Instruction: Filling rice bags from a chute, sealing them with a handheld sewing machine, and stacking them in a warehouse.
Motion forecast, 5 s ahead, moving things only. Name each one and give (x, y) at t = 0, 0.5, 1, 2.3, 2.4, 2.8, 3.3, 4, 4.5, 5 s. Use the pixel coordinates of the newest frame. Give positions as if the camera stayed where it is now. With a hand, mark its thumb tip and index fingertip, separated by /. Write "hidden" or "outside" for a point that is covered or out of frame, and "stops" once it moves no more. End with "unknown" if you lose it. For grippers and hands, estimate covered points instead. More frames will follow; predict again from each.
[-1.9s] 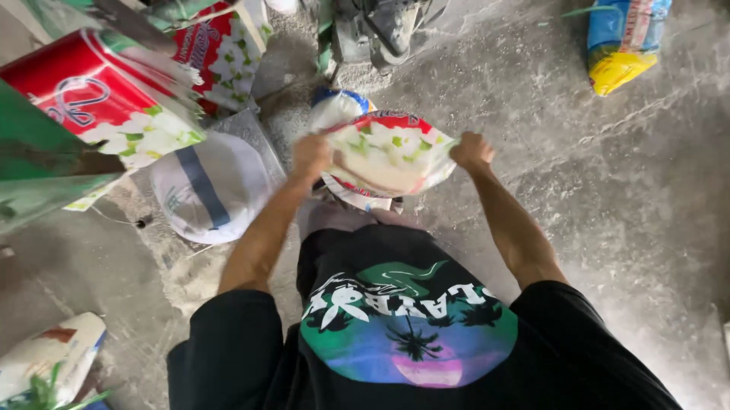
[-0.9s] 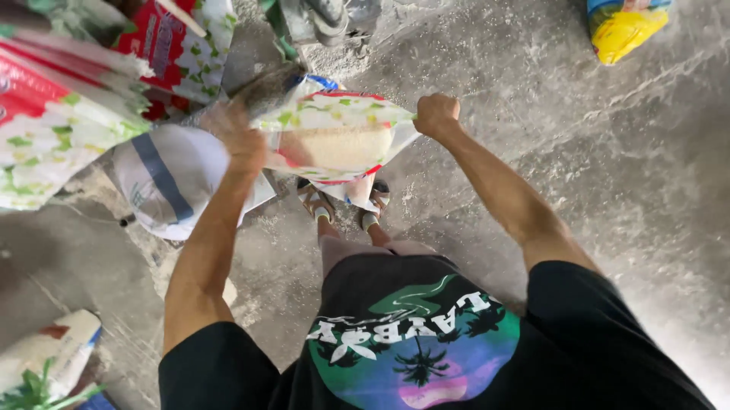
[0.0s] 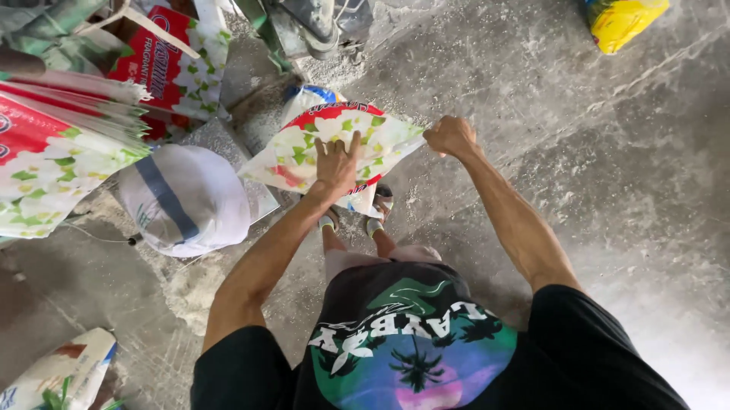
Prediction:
filled red and white jasmine rice bag: (331, 148) (336, 143) (342, 146) (343, 180) (342, 170) (339, 166) (289, 180) (294, 172) (300, 177) (307, 184)
handheld bag sewing machine: (314, 23) (314, 23) (314, 23) (318, 31) (322, 32) (422, 81) (420, 168) (369, 180) (382, 178) (366, 180)
left hand: (351, 168)/(356, 126) (393, 167)/(404, 140) (328, 155)/(329, 154) (378, 171)/(372, 170) (378, 167)/(374, 165) (358, 160)/(356, 158) (379, 143)/(382, 122) (383, 128)/(386, 130) (354, 149)/(354, 142) (316, 174)/(315, 162)
right hand: (431, 134)/(437, 146) (424, 137)/(428, 137) (425, 140)/(426, 143) (346, 28)/(344, 9) (340, 48)/(349, 25) (435, 82)/(438, 65) (465, 181)/(470, 155) (419, 192)/(416, 163) (424, 189)/(417, 159) (407, 192)/(408, 164)

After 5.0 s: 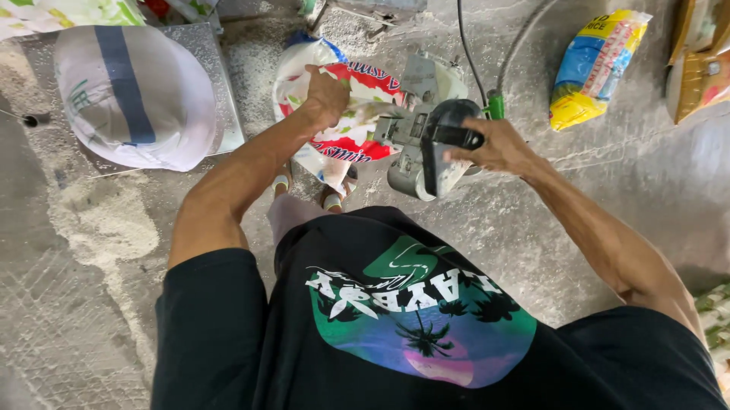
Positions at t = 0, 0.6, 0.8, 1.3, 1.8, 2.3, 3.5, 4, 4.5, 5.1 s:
filled red and white jasmine rice bag: (348, 112) (361, 122) (366, 127) (348, 132) (384, 152) (354, 165) (327, 180) (336, 183) (354, 162) (360, 149)
handheld bag sewing machine: (431, 131) (418, 128) (417, 133) (409, 146) (389, 117) (428, 77) (415, 17) (421, 27) (420, 29) (432, 7)
left hand: (330, 114)/(332, 102) (340, 99)/(341, 100) (347, 97)/(348, 96) (293, 130)/(292, 137) (362, 129)/(362, 119) (296, 102)/(327, 105) (269, 162)/(271, 156) (297, 130)/(307, 126) (266, 128)/(283, 123) (256, 76)/(278, 80)
right hand: (447, 162)/(450, 139) (440, 163)/(445, 140) (438, 172)/(445, 145) (438, 161)/(441, 123) (419, 88)/(418, 87) (448, 23)/(456, 24) (451, 8)/outside (457, 32)/(458, 17) (447, 60)/(444, 43) (444, 7)/outside

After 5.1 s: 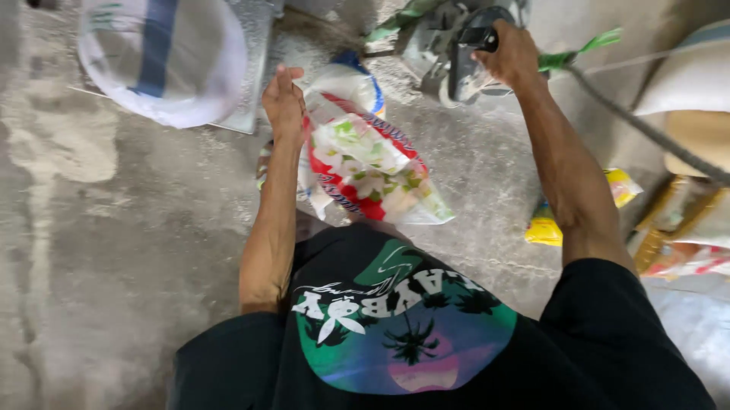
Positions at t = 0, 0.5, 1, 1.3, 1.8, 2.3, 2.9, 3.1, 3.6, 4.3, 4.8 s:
filled red and white jasmine rice bag: (367, 162) (394, 123) (396, 125) (376, 142) (360, 130) (323, 97) (288, 112) (309, 146) (298, 282) (278, 393) outside
handheld bag sewing machine: (459, 55) (461, 38) (464, 17) stops
left hand: (280, 67)/(299, 77) (356, 129)/(359, 120) (364, 124)/(359, 105) (332, 130)/(329, 130) (348, 59)/(344, 29) (274, 81)/(260, 75) (224, 80)/(211, 90) (257, 100)/(244, 99) (311, 236)/(306, 233) (318, 398)/(315, 393) outside

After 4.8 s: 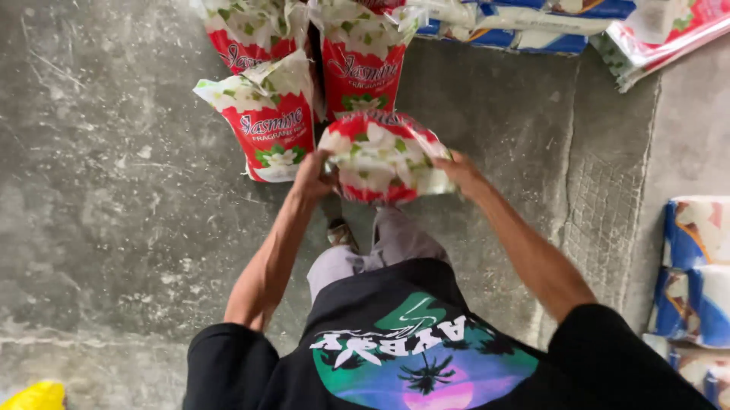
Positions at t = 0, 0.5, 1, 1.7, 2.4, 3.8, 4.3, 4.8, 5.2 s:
filled red and white jasmine rice bag: (386, 159) (410, 92) (365, 33) (402, 162) (401, 155) (281, 68) hidden hidden hidden
left hand: (326, 147)/(327, 149) (319, 198)/(320, 205) (312, 185)/(318, 194) (391, 125)/(382, 117) (375, 177)/(376, 193) (311, 250)/(322, 249) (378, 272)/(384, 261) (360, 259)/(356, 251) (377, 284)/(375, 276)
right hand: (433, 157)/(433, 155) (450, 110)/(459, 107) (398, 49)/(416, 31) (449, 195)/(460, 203) (444, 188)/(450, 196) unknown

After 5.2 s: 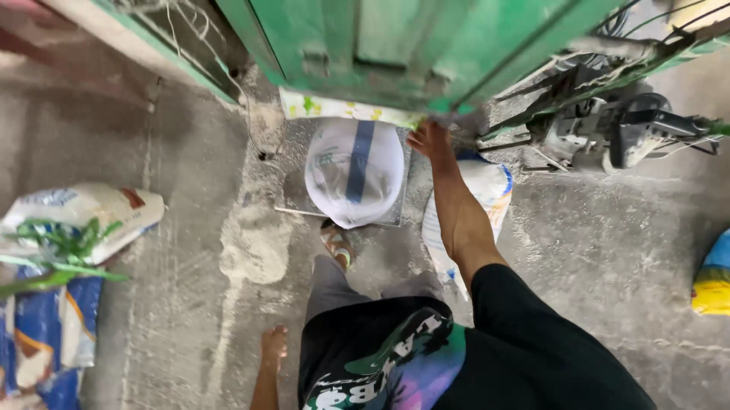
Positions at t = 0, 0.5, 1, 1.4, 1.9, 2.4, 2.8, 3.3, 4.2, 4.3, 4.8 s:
empty red and white jasmine rice bag: (348, 110) (348, 110) (393, 88) (329, 89) (253, 148) (221, 250) (336, 274) (349, 269) (346, 288) (349, 278) (333, 266)
left hand: (288, 324)/(292, 333) (365, 132)/(363, 134) (349, 117)/(351, 115) (336, 105)/(334, 103) (379, 110)/(373, 110) (369, 189)/(349, 161) (353, 189)/(354, 177) (360, 194)/(363, 178) (365, 188)/(371, 172) (362, 187)/(368, 172) (365, 193)/(370, 176)
right hand: (430, 119)/(425, 123) (454, 110)/(452, 114) (466, 135)/(466, 140) (363, 142)/(373, 93) (416, 121)/(413, 103) (400, 203)/(391, 202) (384, 184)/(372, 184) (368, 216)/(372, 187) (375, 204)/(381, 179) (372, 206)/(379, 181) (375, 212)/(379, 190)

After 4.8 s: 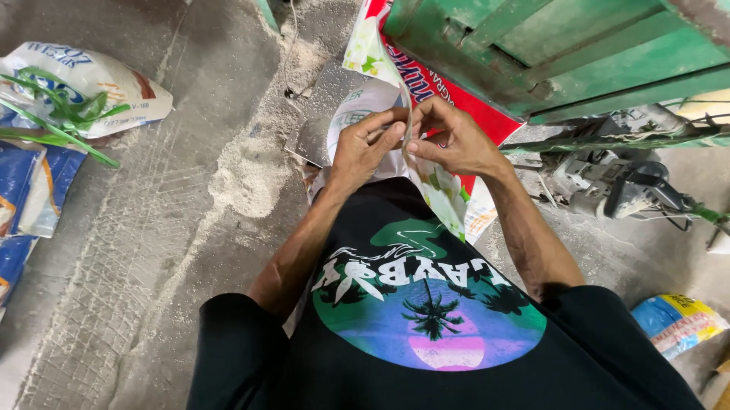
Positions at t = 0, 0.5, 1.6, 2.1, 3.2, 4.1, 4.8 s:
empty red and white jasmine rice bag: (439, 120) (437, 120) (422, 124) (349, 108) (351, 159) (396, 130) (419, 80)
left hand: (399, 127)/(407, 113) (402, 131)/(409, 115) (376, 153)/(371, 142) (343, 189)/(336, 144) (299, 155)/(279, 152) (363, 100)/(360, 99) outside
right hand: (407, 150)/(416, 127) (408, 148)/(417, 127) (387, 156)/(393, 148) (341, 175)/(337, 168) (413, 165)/(417, 169) (450, 128)/(457, 131) (540, 71)/(537, 69)

